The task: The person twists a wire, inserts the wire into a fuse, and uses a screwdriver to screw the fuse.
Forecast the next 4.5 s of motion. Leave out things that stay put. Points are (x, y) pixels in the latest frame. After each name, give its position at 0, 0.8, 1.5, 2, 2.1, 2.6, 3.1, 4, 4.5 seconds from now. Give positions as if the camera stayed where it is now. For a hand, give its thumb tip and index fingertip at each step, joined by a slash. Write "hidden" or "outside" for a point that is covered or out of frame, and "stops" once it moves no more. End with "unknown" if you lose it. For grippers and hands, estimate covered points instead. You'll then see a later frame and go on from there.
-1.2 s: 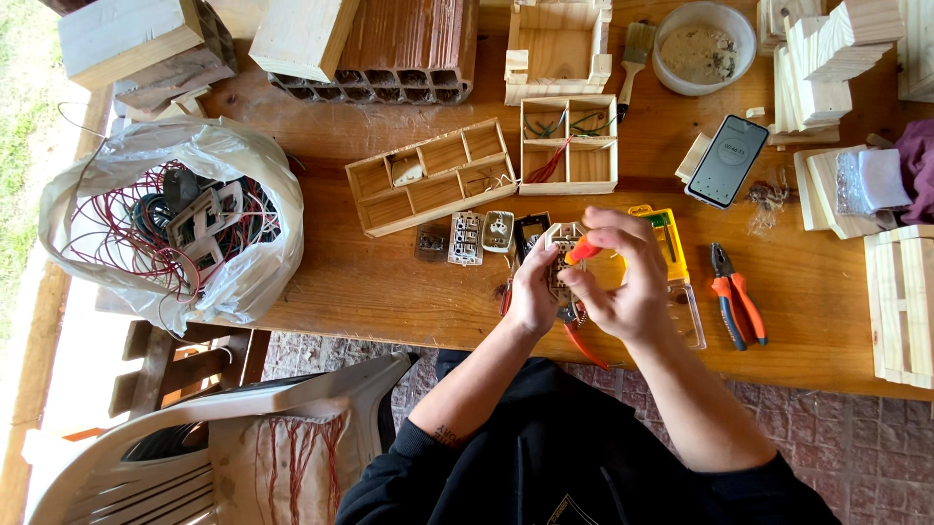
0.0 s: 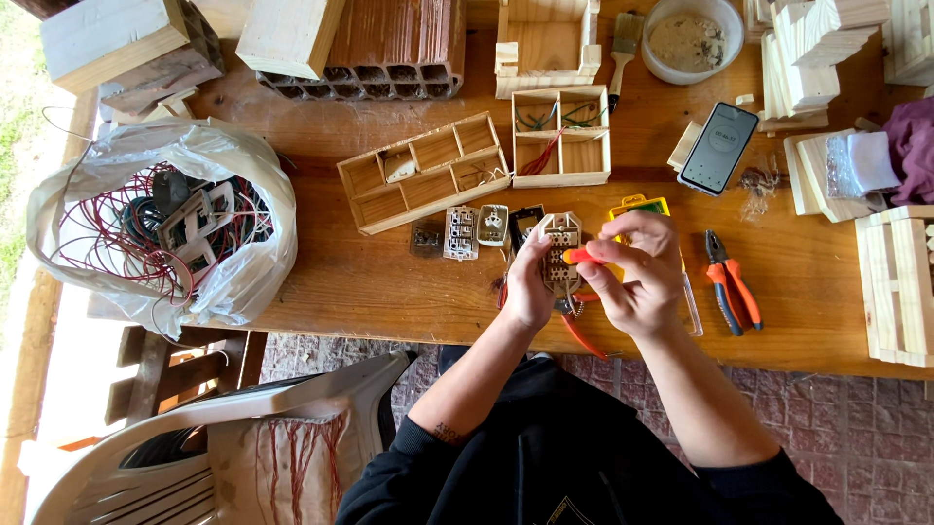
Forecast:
beige fuse block with metal terminals: (560, 249) (561, 270) (554, 254) (555, 257) (555, 254) (555, 251) stops
small orange-red screwdriver: (579, 255) (577, 265) (585, 269) (569, 266) (567, 271) (567, 268) (573, 273) (571, 266) (571, 264)
right hand: (585, 264)/(592, 249) (586, 268)/(577, 253) (597, 275)/(605, 250) (573, 275)/(568, 256) (561, 286)/(566, 260) (582, 272)/(574, 268) (572, 288)/(588, 277) (584, 282)/(579, 263) (583, 268)/(583, 262)

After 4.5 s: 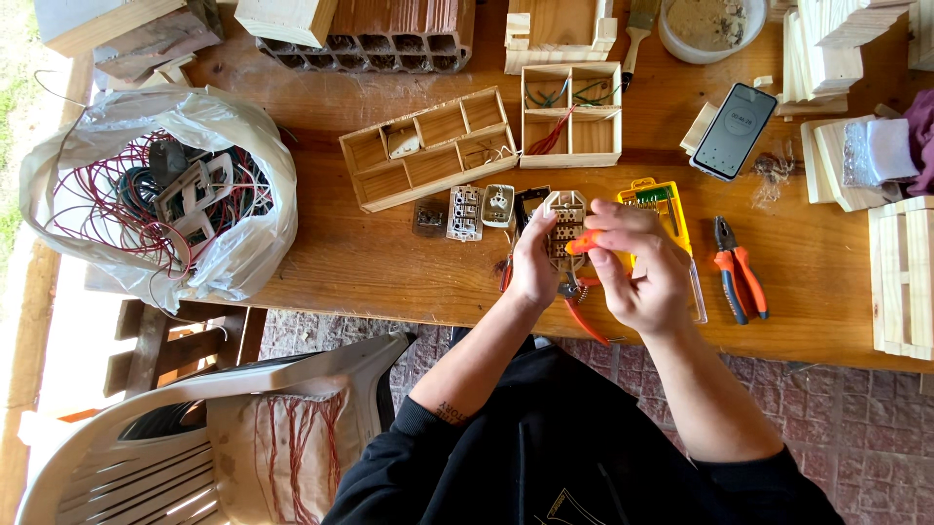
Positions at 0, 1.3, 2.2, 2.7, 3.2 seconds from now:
beige fuse block with metal terminals: (565, 227) (564, 229) (547, 225) (533, 253) (546, 271)
small orange-red screwdriver: (582, 244) (584, 240) (663, 233) (599, 233) (599, 233)
left hand: (546, 214)/(563, 191) (547, 216)/(560, 191) (533, 212)/(549, 197) (518, 246)/(525, 235) (529, 257)/(537, 250)
right hand: (594, 248)/(594, 242) (585, 246)/(604, 242) (671, 231)/(688, 208) (591, 214)/(599, 203) (566, 279)/(558, 271)

